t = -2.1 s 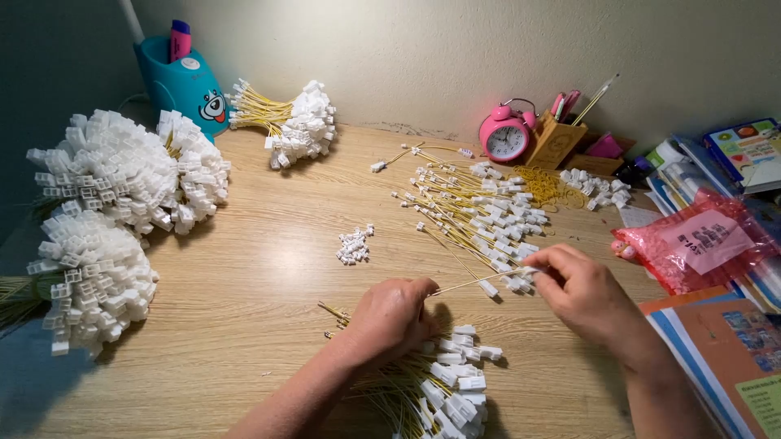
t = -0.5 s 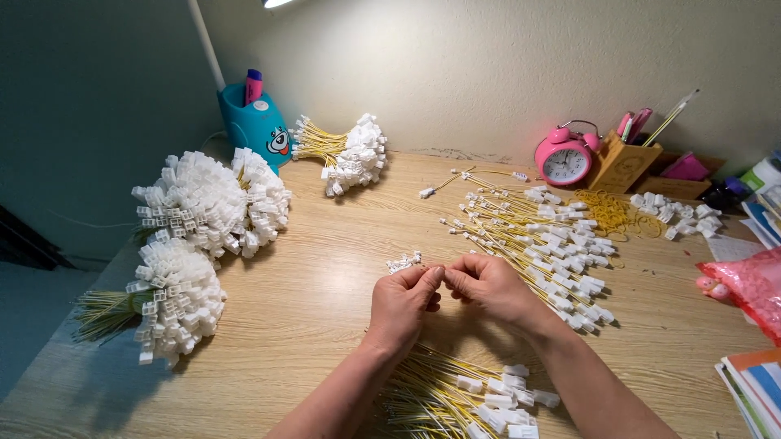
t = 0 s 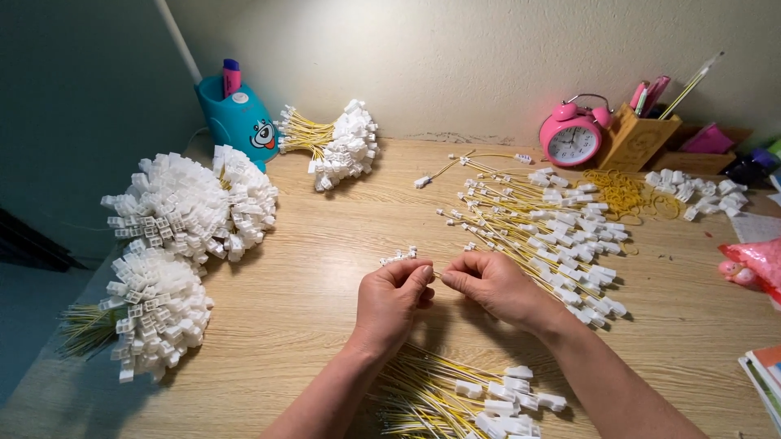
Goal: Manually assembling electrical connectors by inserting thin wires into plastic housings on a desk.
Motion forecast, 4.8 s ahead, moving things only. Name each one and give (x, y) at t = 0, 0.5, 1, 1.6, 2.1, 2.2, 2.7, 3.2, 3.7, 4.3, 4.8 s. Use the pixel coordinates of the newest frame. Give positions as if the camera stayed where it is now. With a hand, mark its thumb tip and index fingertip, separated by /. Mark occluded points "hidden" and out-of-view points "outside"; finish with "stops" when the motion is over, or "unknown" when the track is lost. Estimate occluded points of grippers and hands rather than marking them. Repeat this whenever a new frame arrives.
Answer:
left hand: (431, 267)/(431, 261) (392, 245)/(394, 235) (407, 246)/(407, 247) (416, 247)/(418, 241) (422, 260)/(425, 259) (423, 262)/(426, 260) (423, 262)/(423, 259) (427, 262)/(424, 260) (428, 263)/(426, 262) (430, 268)/(428, 260) (432, 270)/(426, 260)
right hand: (444, 280)/(444, 284) (450, 274)/(450, 279) (450, 276)/(450, 279) (450, 281)/(452, 282) (444, 289)/(446, 288) (445, 289)/(447, 288) (447, 287)/(452, 287) (450, 285)/(455, 286) stops

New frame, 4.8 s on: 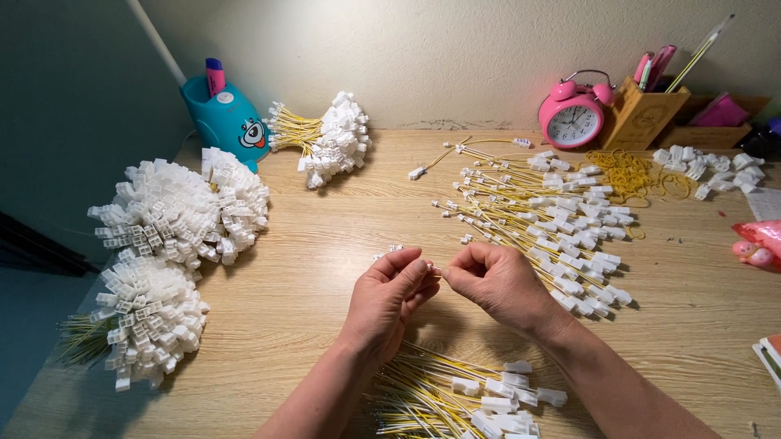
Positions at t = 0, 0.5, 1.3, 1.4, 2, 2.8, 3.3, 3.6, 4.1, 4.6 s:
right hand: (441, 270)/(452, 281) (442, 272)/(452, 283) (438, 279)/(438, 272) (437, 272)/(442, 256) (439, 268)/(444, 274) (442, 270)/(451, 280) stops

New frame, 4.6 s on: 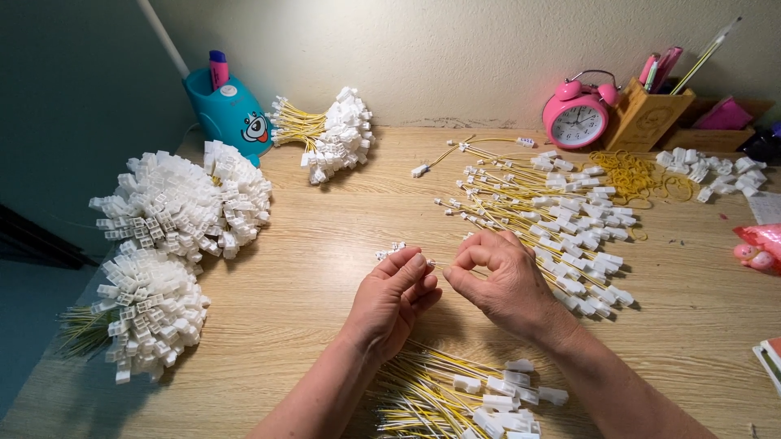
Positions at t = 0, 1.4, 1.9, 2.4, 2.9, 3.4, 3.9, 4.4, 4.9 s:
yellow wire pair with white plug: (454, 268) (460, 269) (455, 270) (483, 274) (443, 321) stops
yellow wire pair with white plug: hidden hidden hidden hidden (467, 360) (508, 347) (487, 291) (431, 275) (440, 267)
small white connector housing: (430, 262) (433, 263) (435, 264) (453, 248) stops
left hand: (419, 257)/(418, 252) (423, 258)/(420, 253) (429, 261)/(424, 255) (434, 263)/(428, 251) (450, 280)/(453, 268) (457, 291)/(462, 280) (453, 278)/(462, 279) (448, 269)/(455, 283) (409, 247)/(414, 262)
right hand: (448, 271)/(458, 281) (447, 273)/(460, 284) (444, 270)/(454, 280) (476, 260)/(483, 246) (513, 378)/(508, 356) (543, 358)/(546, 347) (523, 307)/(538, 300) (468, 308)/(475, 302) (494, 295)/(501, 287)

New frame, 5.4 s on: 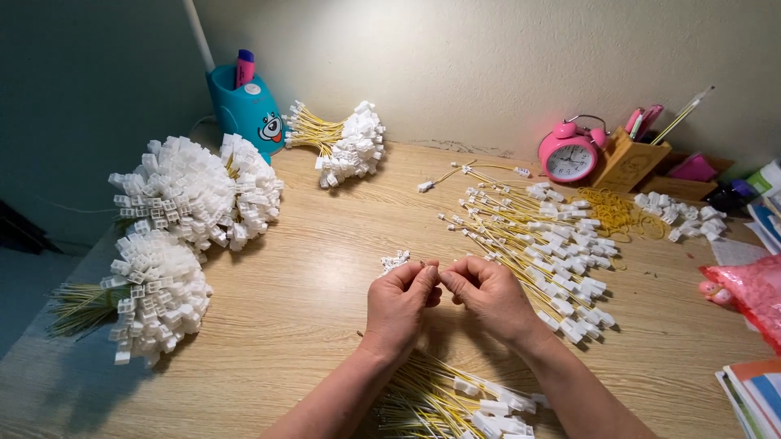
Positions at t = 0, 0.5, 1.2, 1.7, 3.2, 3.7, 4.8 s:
yellow wire pair with white plug: (439, 273) (445, 278) (443, 280) (442, 283) (449, 286) stops
left hand: (435, 268)/(438, 265) (432, 266)/(427, 255) (390, 238)/(390, 226) (413, 257)/(406, 254) (427, 272)/(429, 261) (426, 272)/(430, 263) (438, 279)/(435, 263)
right hand: (442, 274)/(440, 278) (451, 273)/(451, 281) (450, 278)/(450, 279) (451, 282)/(449, 283) (457, 281)/(456, 287) stops

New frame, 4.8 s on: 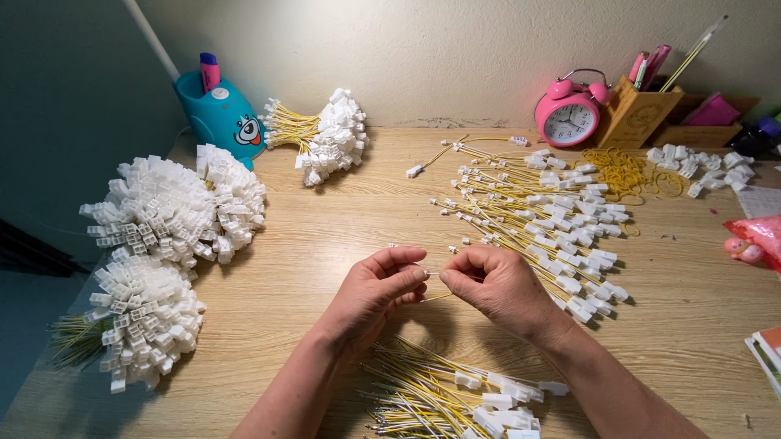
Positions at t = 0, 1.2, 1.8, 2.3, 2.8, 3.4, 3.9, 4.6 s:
yellow wire pair with white plug: (442, 282) (436, 272) (431, 272) (437, 271) (443, 270) (446, 270) (443, 270) (436, 357)
small white connector housing: (425, 272) (421, 267) (419, 265) (422, 267) (425, 268) (429, 269) (428, 265) (444, 265)
left hand: (425, 272)/(422, 255) (414, 268)/(417, 253) (412, 266)/(413, 252) (416, 267)/(419, 252) (417, 268)/(420, 252) (422, 269)/(422, 254) (424, 266)/(422, 252) (445, 291)/(449, 275)
right hand: (445, 279)/(445, 279) (446, 276)/(453, 285) (442, 272)/(440, 279) (444, 271)/(444, 278) (444, 271)/(448, 280) (441, 275)/(447, 284) (454, 268)/(447, 270) (520, 385)/(513, 365)

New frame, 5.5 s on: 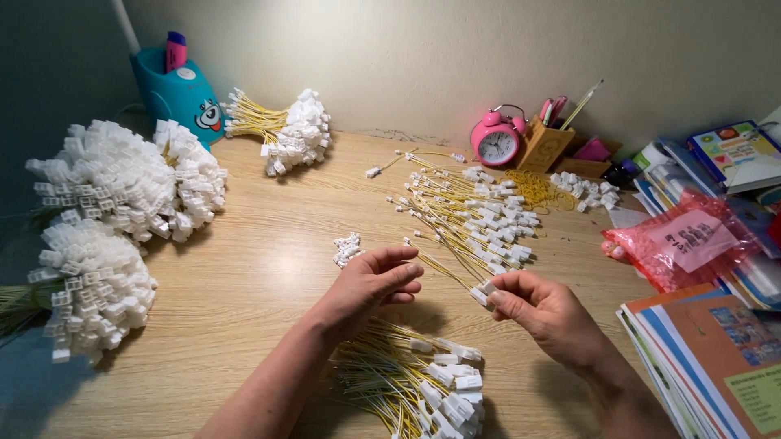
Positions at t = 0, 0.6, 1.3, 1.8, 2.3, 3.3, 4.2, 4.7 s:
yellow wire pair with white plug: (448, 272) (391, 247) (398, 251) (400, 258) (393, 248) (399, 249) (393, 255) (396, 255)
left hand: (415, 270)/(417, 256) (412, 258)/(412, 269) (404, 248)/(405, 258) (368, 231)/(371, 240) (390, 242)/(389, 249) (387, 246)/(386, 249) (372, 254)/(363, 249) (373, 234)/(370, 236)
right hand: (491, 299)/(484, 293) (433, 280)/(429, 280) (436, 285)/(435, 287) (451, 291)/(447, 291) (391, 248)/(389, 254) (404, 246)/(403, 255) (399, 255)/(399, 253) (402, 253)/(400, 253)

